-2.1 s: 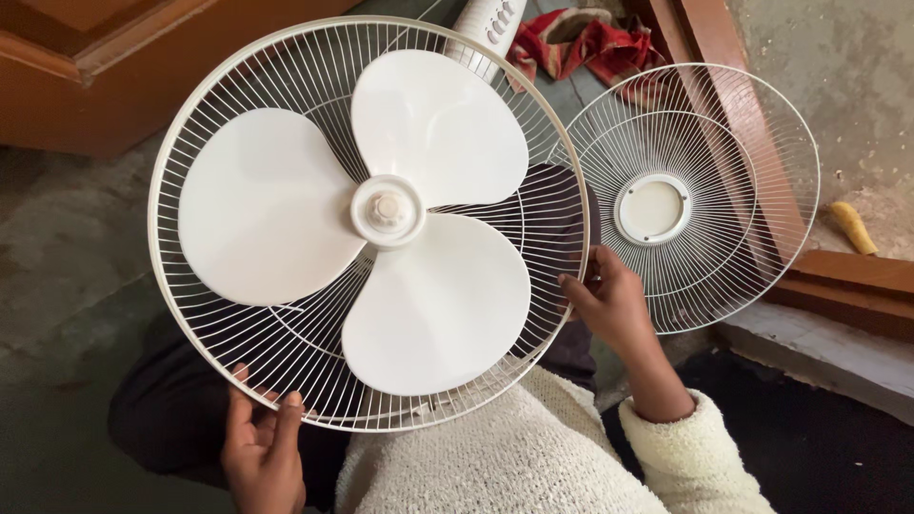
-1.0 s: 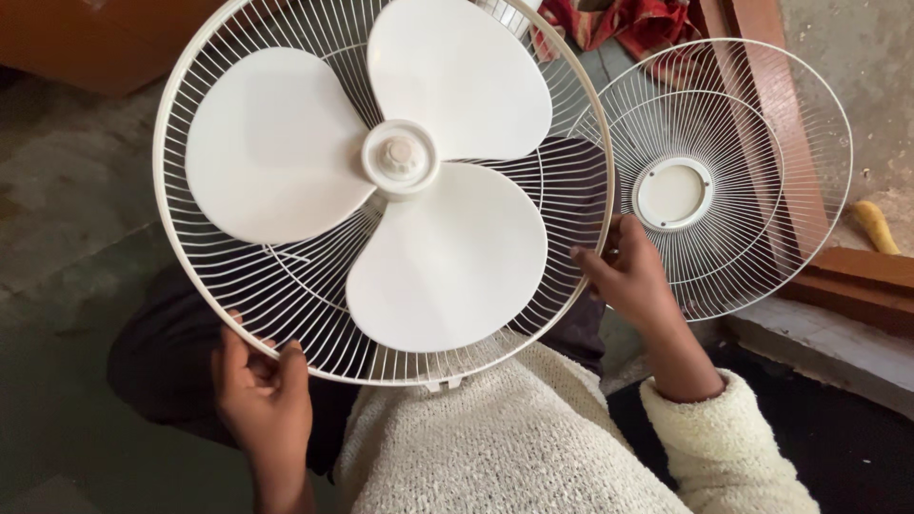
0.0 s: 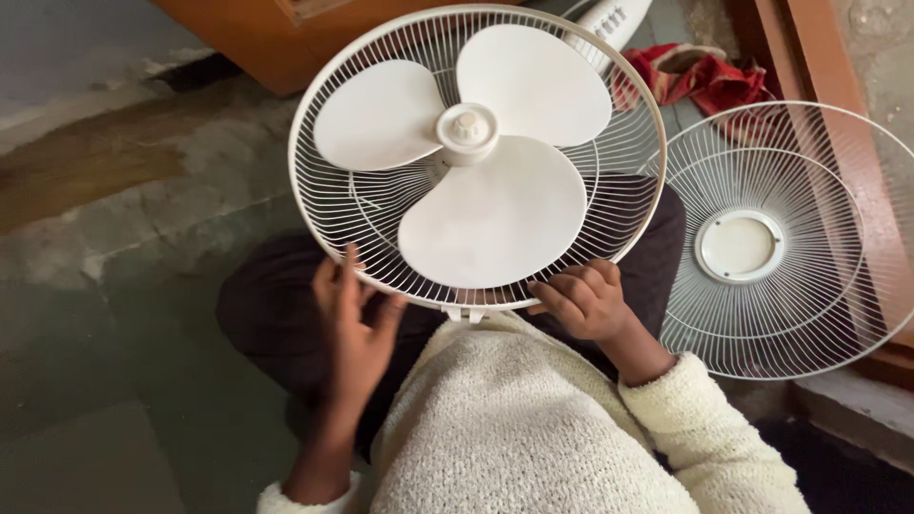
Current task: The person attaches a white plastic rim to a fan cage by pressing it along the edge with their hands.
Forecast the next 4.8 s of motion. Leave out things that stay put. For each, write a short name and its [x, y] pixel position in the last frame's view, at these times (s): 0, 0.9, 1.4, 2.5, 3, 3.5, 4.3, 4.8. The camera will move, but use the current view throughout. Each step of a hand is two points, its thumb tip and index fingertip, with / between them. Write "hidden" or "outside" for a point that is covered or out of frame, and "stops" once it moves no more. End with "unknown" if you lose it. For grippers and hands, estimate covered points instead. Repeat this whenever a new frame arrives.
white three-blade fan with wire cage: [468, 138] [466, 163] [466, 162] [468, 172] [466, 172] [465, 165] [461, 149] [464, 149]
white plastic rim ring: [477, 157] [484, 176] [485, 171] [483, 184] [481, 185] [482, 181] [481, 177] [489, 184]
left hand: [399, 296]/[352, 247] [437, 301]/[433, 289] [435, 306]/[433, 292] [436, 306]/[432, 303] [417, 306]/[420, 293] [414, 303]/[405, 291] [416, 303]/[410, 297] [330, 240]/[292, 221]
right hand: [523, 306]/[535, 282] [519, 310]/[530, 287] [497, 315]/[500, 303] [508, 305]/[512, 304] [539, 297]/[544, 285] [546, 305]/[542, 282] [553, 309]/[544, 296] [559, 309]/[545, 298]

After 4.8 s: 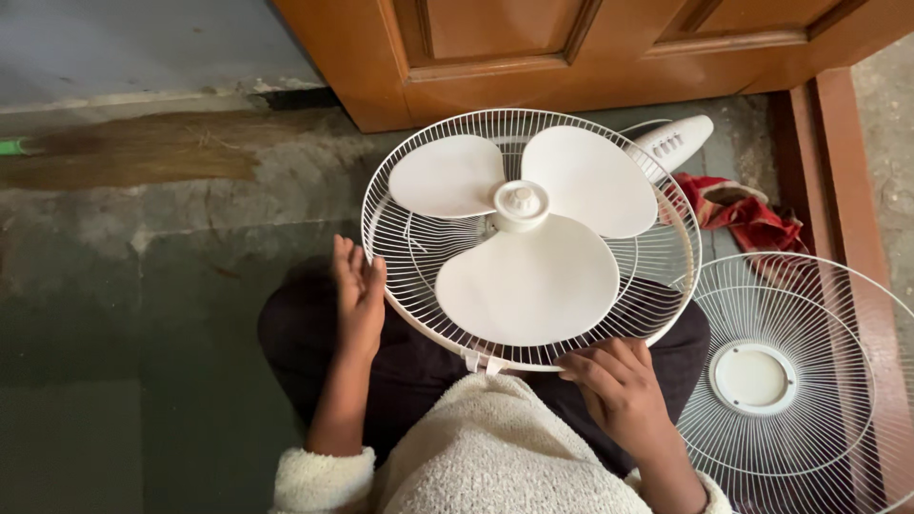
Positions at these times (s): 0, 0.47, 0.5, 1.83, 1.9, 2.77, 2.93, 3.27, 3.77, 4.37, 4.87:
white three-blade fan with wire cage: [521, 208] [518, 203] [519, 201] [515, 219] [516, 220] [519, 225] [519, 225] [519, 225] [517, 219] [544, 238] [540, 225]
white plastic rim ring: [531, 243] [520, 239] [518, 238] [523, 259] [525, 255] [470, 264] [467, 274] [518, 275] [704, 292] [550, 208] [550, 236]
left hand: [375, 259]/[346, 235] [376, 251]/[368, 230] [376, 251]/[366, 229] [342, 278]/[357, 278] [341, 269]/[355, 268] [333, 283]/[327, 258] [322, 288]/[314, 256] [352, 305]/[333, 273] [416, 297]/[378, 258] [463, 342]/[417, 301] [418, 318]/[417, 292]
right hand: [573, 372]/[563, 358] [568, 364]/[577, 341] [571, 360]/[584, 335] [709, 281]/[711, 254] [715, 269]/[714, 242] [631, 240]/[644, 197] [639, 244]/[648, 197] [755, 267]/[744, 224] outside [559, 363]/[515, 333] [541, 386]/[522, 363]

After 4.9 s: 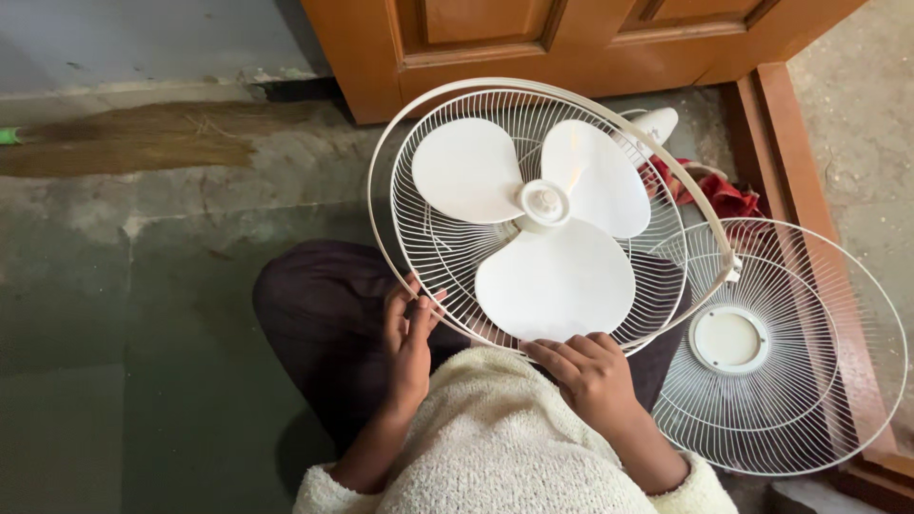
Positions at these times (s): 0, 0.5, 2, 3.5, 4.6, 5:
white three-blade fan with wire cage: [543, 207] [542, 206] [537, 204] [532, 211] [529, 214] [526, 216]
white plastic rim ring: [550, 218] [563, 224] [544, 222] [510, 230] [503, 250] [505, 250]
left hand: [421, 302]/[418, 278] [436, 301]/[411, 266] [424, 288]/[412, 261] [418, 327]/[393, 289] [369, 213]/[368, 200] [372, 199]/[368, 184]
right hand: [546, 361]/[528, 340] [557, 372]/[541, 349] [581, 373]/[563, 350] [647, 300]/[669, 277] [666, 279]/[670, 271] [668, 279]/[670, 270]

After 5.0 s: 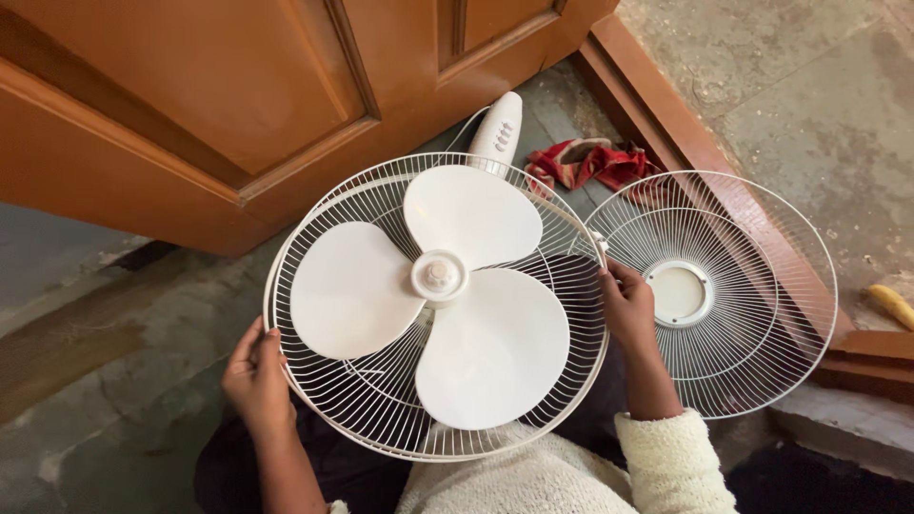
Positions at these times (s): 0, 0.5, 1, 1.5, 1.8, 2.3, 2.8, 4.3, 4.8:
white three-blade fan with wire cage: [438, 280] [440, 281] [440, 280] [436, 279] [442, 287] [444, 285] [457, 285] [464, 291] [466, 292]
white plastic rim ring: [436, 314] [438, 317] [437, 315] [444, 312] [454, 318] [458, 316] [463, 318] [471, 323] [473, 324]
left hand: [276, 331]/[267, 314] [280, 341]/[282, 328] [274, 339]/[279, 328] [273, 329]/[277, 315] [291, 335]/[288, 306] [293, 337]/[290, 300] [303, 342]/[294, 301] [312, 337]/[304, 299] [317, 339]/[306, 299]
right hand: [602, 269]/[601, 257] [603, 269]/[605, 255] [604, 266]/[604, 255] [583, 222]/[580, 224] [565, 209]/[567, 217] [545, 191]/[552, 205] [537, 187]/[548, 193] [416, 164]/[428, 172] [392, 177]/[391, 164]

